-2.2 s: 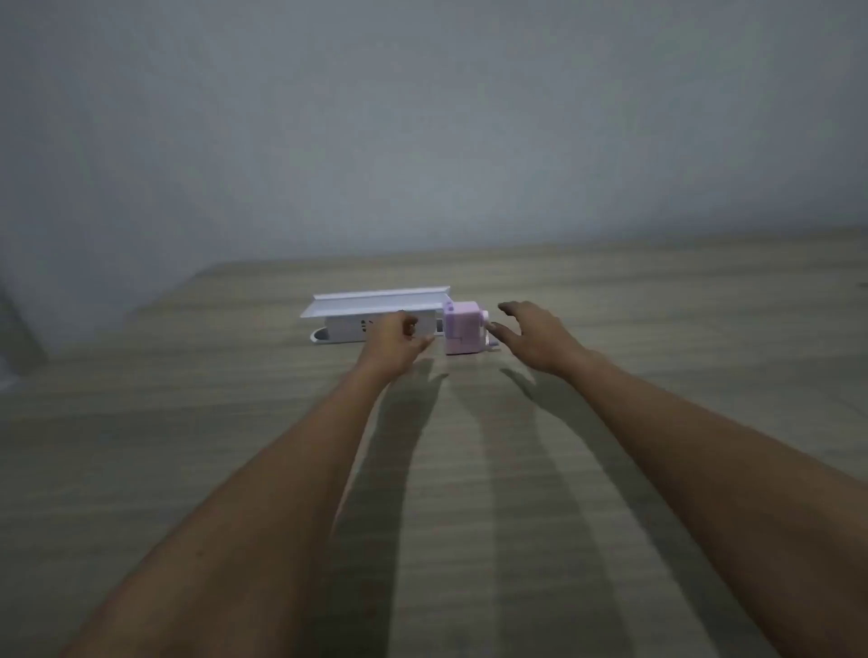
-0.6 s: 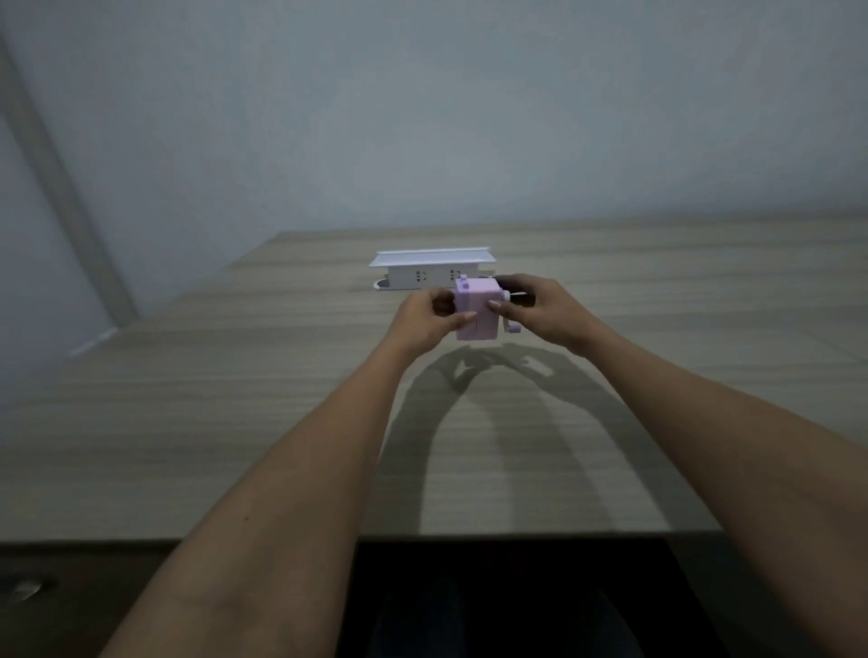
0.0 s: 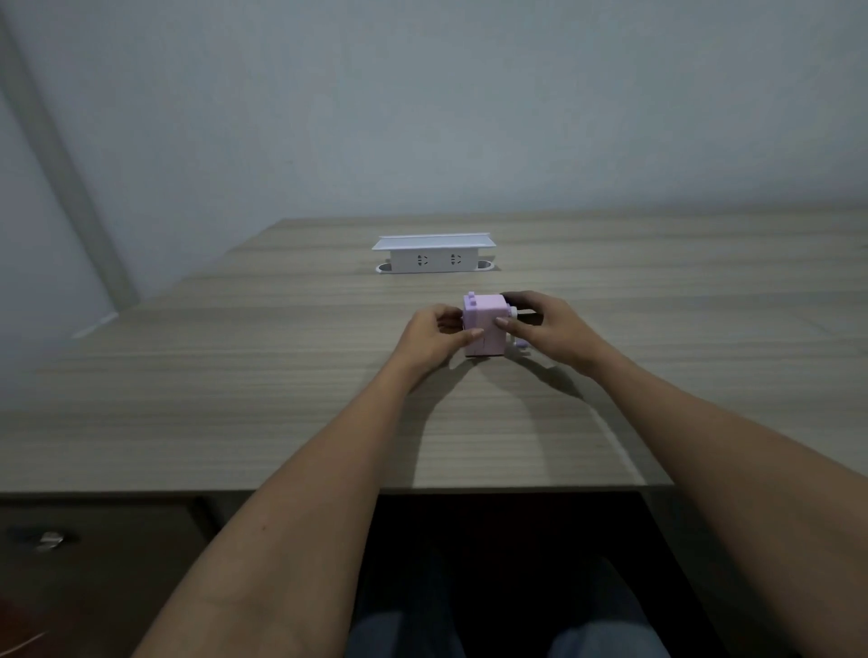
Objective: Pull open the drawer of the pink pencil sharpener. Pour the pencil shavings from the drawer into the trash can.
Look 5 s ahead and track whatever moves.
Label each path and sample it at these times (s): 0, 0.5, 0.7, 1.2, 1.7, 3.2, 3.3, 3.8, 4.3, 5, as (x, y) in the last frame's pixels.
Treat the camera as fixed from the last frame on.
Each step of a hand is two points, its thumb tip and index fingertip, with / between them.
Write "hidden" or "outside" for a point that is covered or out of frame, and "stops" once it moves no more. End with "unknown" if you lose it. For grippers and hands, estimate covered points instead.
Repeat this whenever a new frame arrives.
translucent pink shavings drawer: hidden hidden (462, 339) (423, 316) (521, 270) outside outside outside outside outside
left hand: (482, 337)/(464, 322) (470, 354)/(460, 322) (461, 352)/(446, 320) (412, 332)/(396, 298) (508, 285)/(489, 247) outside outside outside outside outside
right hand: (501, 322)/(504, 297) (500, 330)/(501, 303) (502, 330)/(500, 305) (498, 326)/(505, 289) (542, 277)/(539, 255) outside outside outside outside outside

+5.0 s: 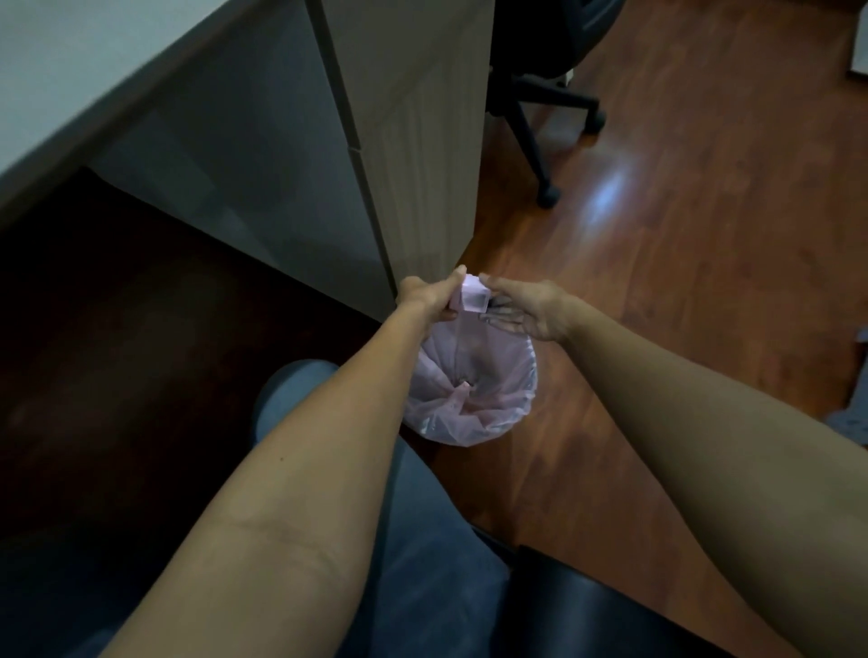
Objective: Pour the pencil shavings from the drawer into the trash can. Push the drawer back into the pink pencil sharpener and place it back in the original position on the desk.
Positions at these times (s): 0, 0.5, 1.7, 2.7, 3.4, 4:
translucent pink shavings drawer: (472, 294) (469, 311) (485, 69) hidden hidden outside
left hand: (467, 269)/(452, 293) (462, 295)/(454, 314) (471, 116)/(447, 67) unknown
right hand: (479, 280)/(483, 300) (470, 297)/(479, 313) (514, 88)/(501, 44) unknown

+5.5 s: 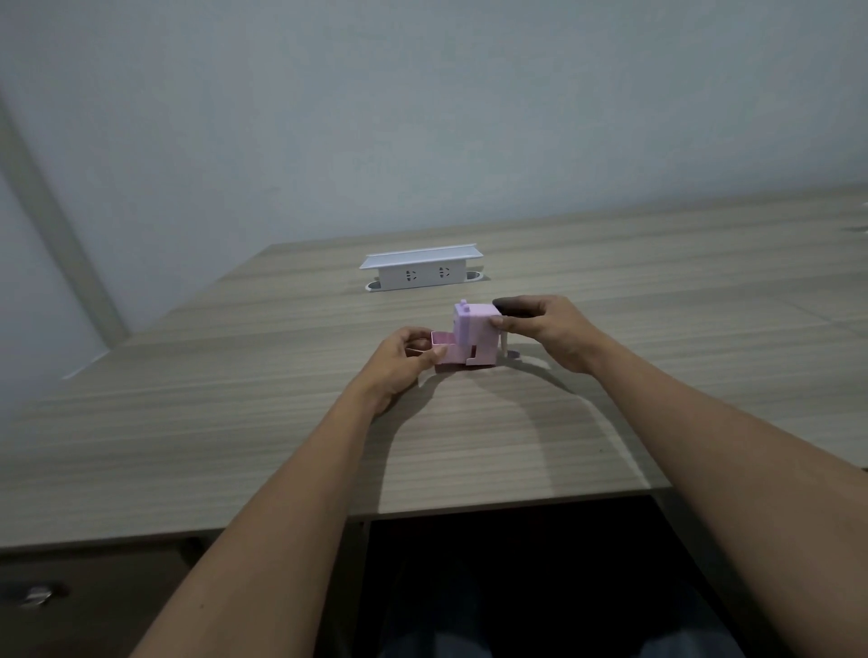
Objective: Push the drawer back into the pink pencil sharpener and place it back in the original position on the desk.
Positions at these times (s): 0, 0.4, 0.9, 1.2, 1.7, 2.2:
pink pencil sharpener: (477, 334) (472, 335) (477, 324) (476, 292) (484, 278) (486, 278)
left hand: (441, 351)/(432, 338) (466, 357)/(454, 337) (476, 323)/(463, 300) (474, 289)/(465, 269) (479, 274)/(472, 261) (482, 279)/(459, 268)
right hand: (497, 322)/(498, 305) (490, 331)/(488, 309) (493, 326)/(489, 303) (492, 291)/(489, 269) (495, 276)/(493, 258) (496, 282)/(509, 259)

